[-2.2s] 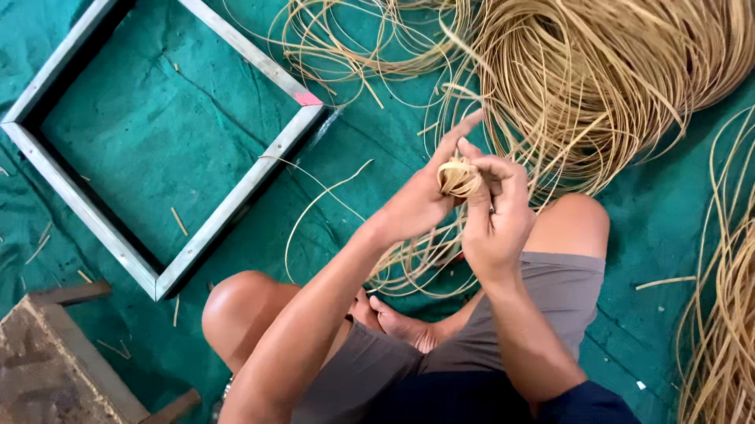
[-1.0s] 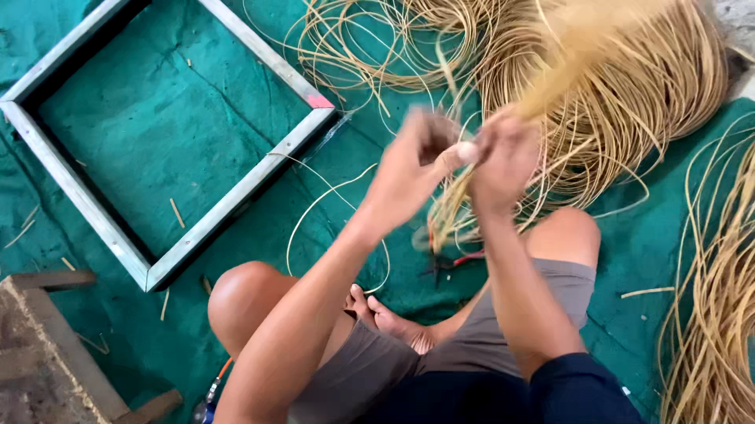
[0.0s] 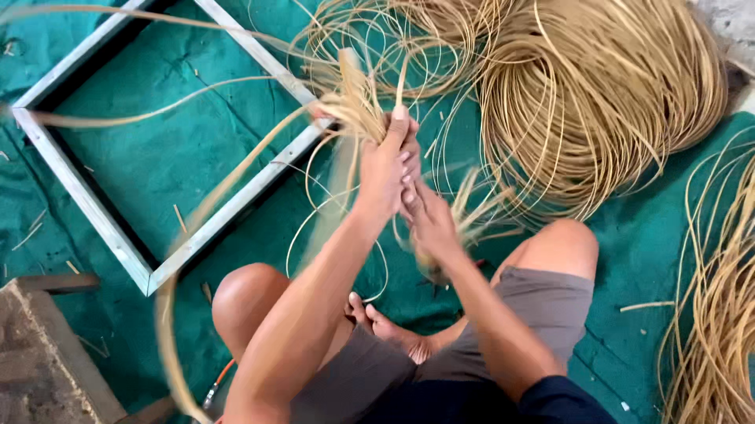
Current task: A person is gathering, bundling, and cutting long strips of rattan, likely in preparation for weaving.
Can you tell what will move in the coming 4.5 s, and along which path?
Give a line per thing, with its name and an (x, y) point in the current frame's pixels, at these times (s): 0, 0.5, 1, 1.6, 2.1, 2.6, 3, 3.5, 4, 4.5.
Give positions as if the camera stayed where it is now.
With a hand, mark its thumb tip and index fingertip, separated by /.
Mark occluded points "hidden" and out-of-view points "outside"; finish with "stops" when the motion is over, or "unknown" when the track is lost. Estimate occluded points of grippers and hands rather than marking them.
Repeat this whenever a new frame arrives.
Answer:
folded bundle of rattan strips: (395, 171) (371, 177) (380, 206) (446, 205) (463, 198) (397, 200) (494, 173) (406, 222) (390, 159) (356, 176)
left hand: (398, 108)/(411, 129) (350, 77)/(363, 102) (396, 102)/(403, 125) (462, 207)/(459, 199) (497, 189)/(499, 192) (397, 111)/(419, 136) (476, 179)/(468, 166) (324, 81)/(338, 83) (386, 110)/(408, 134) (332, 65)/(347, 92)
right hand: (410, 198)/(397, 191) (422, 249)/(408, 217) (389, 273)/(391, 257) (470, 191)/(469, 172) (506, 169)/(508, 161) (398, 231)/(383, 226) (503, 159)/(481, 160) (526, 242)/(519, 252) (488, 173)/(532, 143) (411, 240)/(423, 239)

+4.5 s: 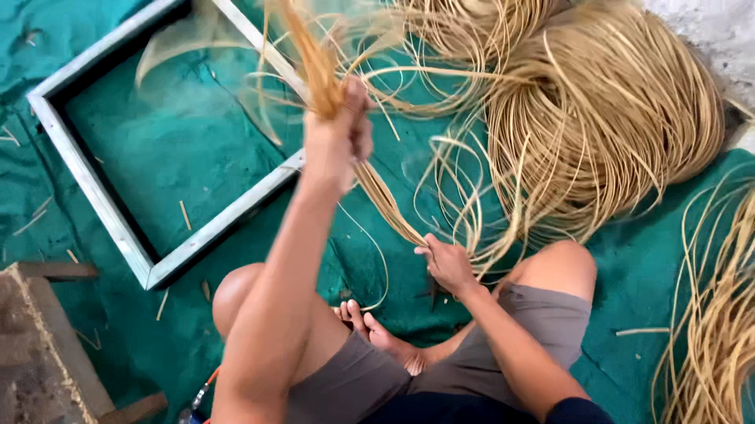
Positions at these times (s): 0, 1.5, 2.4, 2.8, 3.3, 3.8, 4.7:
folded bundle of rattan strips: (368, 183) (426, 200) (423, 188) (547, 161) (439, 211) (400, 167) (409, 180)
left hand: (359, 74)/(370, 100) (455, 184)/(446, 201) (446, 159)/(461, 151) (490, 177)/(491, 202) (266, 63)/(278, 79) (400, 126)/(412, 139) (427, 126)/(435, 146)
right hand: (415, 250)/(426, 250) (478, 198)/(483, 157) (448, 212)/(441, 183) (566, 135)/(541, 138) (638, 240)/(637, 243) (495, 199)/(502, 181) (414, 236)/(410, 208)

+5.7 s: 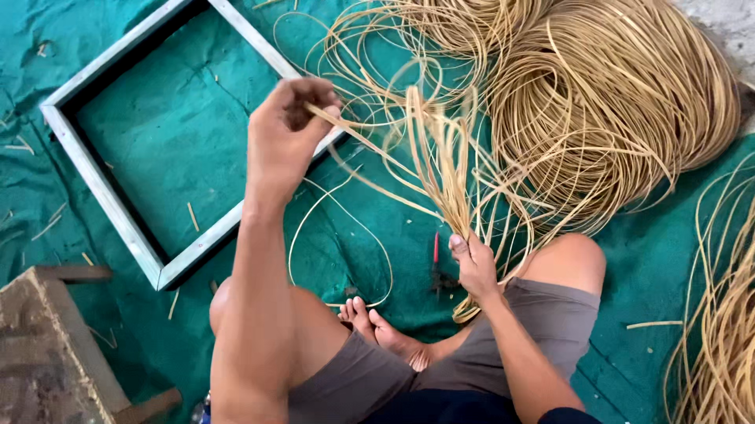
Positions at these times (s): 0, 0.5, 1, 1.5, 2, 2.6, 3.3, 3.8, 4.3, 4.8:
folded bundle of rattan strips: (458, 218) (435, 242) (434, 249) (475, 214) (437, 205) (389, 221) (425, 216) (439, 215) (411, 198) (554, 152)
left hand: (337, 109)/(328, 90) (308, 137)/(316, 121) (374, 186)/(395, 183) (214, 61)/(218, 64) (465, 208)/(443, 210) (421, 147)/(419, 158) (462, 185)/(452, 200) (476, 182)/(467, 168) (441, 133)/(445, 156) (480, 173)/(485, 183)
right hand: (454, 235)/(449, 250) (432, 266)/(439, 254) (436, 268)/(442, 255) (471, 221)/(464, 234) (435, 207)/(431, 207) (390, 289)/(393, 276) (470, 198)/(467, 172) (486, 170)/(473, 163) (411, 214)/(398, 198) (563, 132)/(538, 141)

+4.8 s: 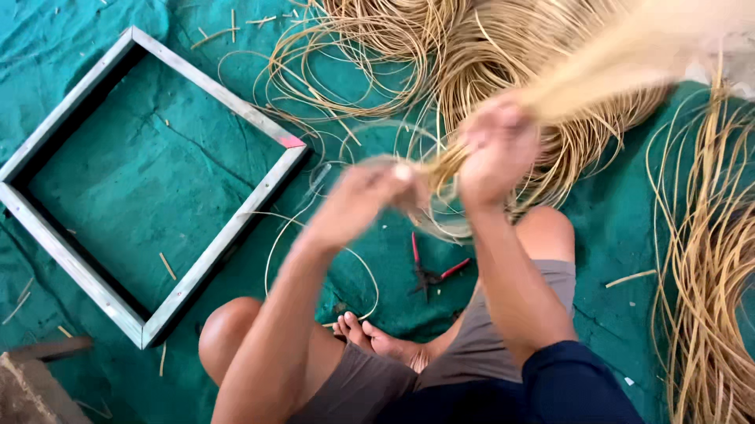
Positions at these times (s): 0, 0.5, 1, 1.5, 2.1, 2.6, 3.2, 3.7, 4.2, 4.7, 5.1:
folded bundle of rattan strips: (484, 135) (393, 206) (359, 168) (336, 166) (329, 199) (363, 211) (414, 218) (407, 211) (389, 192) (456, 177) (418, 238)
left hand: (418, 169)/(429, 177) (247, 91)/(262, 104) (351, 129)/(365, 143) (314, 122)/(334, 128) (291, 95)/(294, 109) (373, 144)/(373, 153) (439, 209)/(435, 220) (429, 199)/(431, 189) (425, 175)/(420, 189) (431, 199)/(415, 164) (384, 136)/(388, 126)
right hand: (489, 115)/(470, 128) (568, 198)/(572, 203) (405, 190)/(394, 171) (420, 288)/(420, 287) (404, 269)/(408, 261) (360, 237)/(362, 244) (443, 197)/(416, 155) (430, 170)/(432, 172) (443, 163)/(424, 144) (451, 169)/(446, 161) (496, 202)/(470, 219)

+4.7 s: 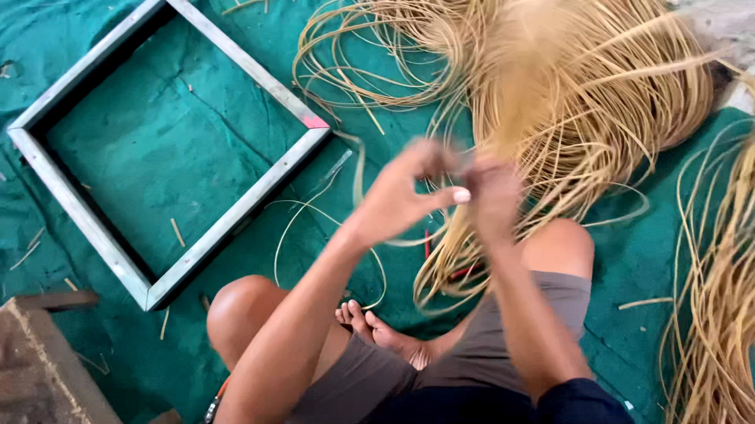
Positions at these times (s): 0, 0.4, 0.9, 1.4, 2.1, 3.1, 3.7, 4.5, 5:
folded bundle of rattan strips: (490, 183) (446, 242) (385, 160) (386, 210) (370, 217) (411, 217) (446, 201) (438, 216) (437, 218)
left hand: (466, 203)/(454, 165) (424, 132)/(428, 122) (382, 112)/(397, 140) (344, 76)/(337, 110) (387, 118)/(374, 131) (440, 203)/(452, 189) (446, 192)/(445, 170) (493, 214)/(478, 190) (479, 210)/(471, 200)
right hand: (482, 173)/(478, 165) (540, 217)/(508, 230) (479, 186)/(514, 166) (425, 264)/(437, 257) (393, 278)/(393, 262) (462, 185)/(460, 179) (494, 142)/(470, 143) (474, 184)/(463, 139) (481, 171)/(452, 143)

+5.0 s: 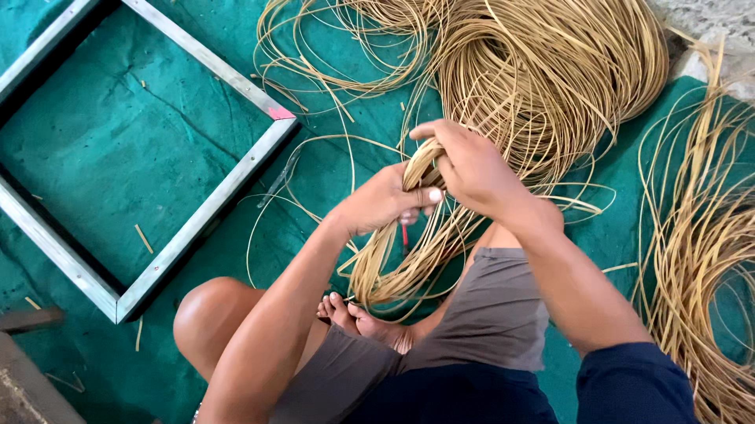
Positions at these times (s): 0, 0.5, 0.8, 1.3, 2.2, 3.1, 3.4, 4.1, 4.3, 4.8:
folded bundle of rattan strips: (403, 203) (408, 205) (402, 210) (386, 220) (288, 134) (372, 193) (368, 188) (368, 175) (356, 173) (374, 181)
red-handled cutting pliers: (414, 251) (414, 251) (414, 251) (414, 251) hidden (419, 214) (431, 222) (421, 257) (414, 279) (416, 271)
left hand: (445, 191)/(437, 181) (450, 201)/(433, 126) (445, 194)/(444, 158) (435, 202)/(430, 204) (266, 79)/(282, 84) (386, 191)/(406, 182) (391, 183)/(417, 177) (399, 160)/(409, 151) (388, 126)/(388, 166) (396, 128)/(415, 152)
right hand: (443, 152)/(412, 124) (425, 186)/(411, 125) (445, 160)/(420, 138) (432, 178)/(407, 165) (414, 255)/(395, 244) (416, 216)/(396, 189) (432, 222)/(402, 219) (412, 271)/(400, 254) (403, 297)/(399, 267) (374, 220)/(370, 195)

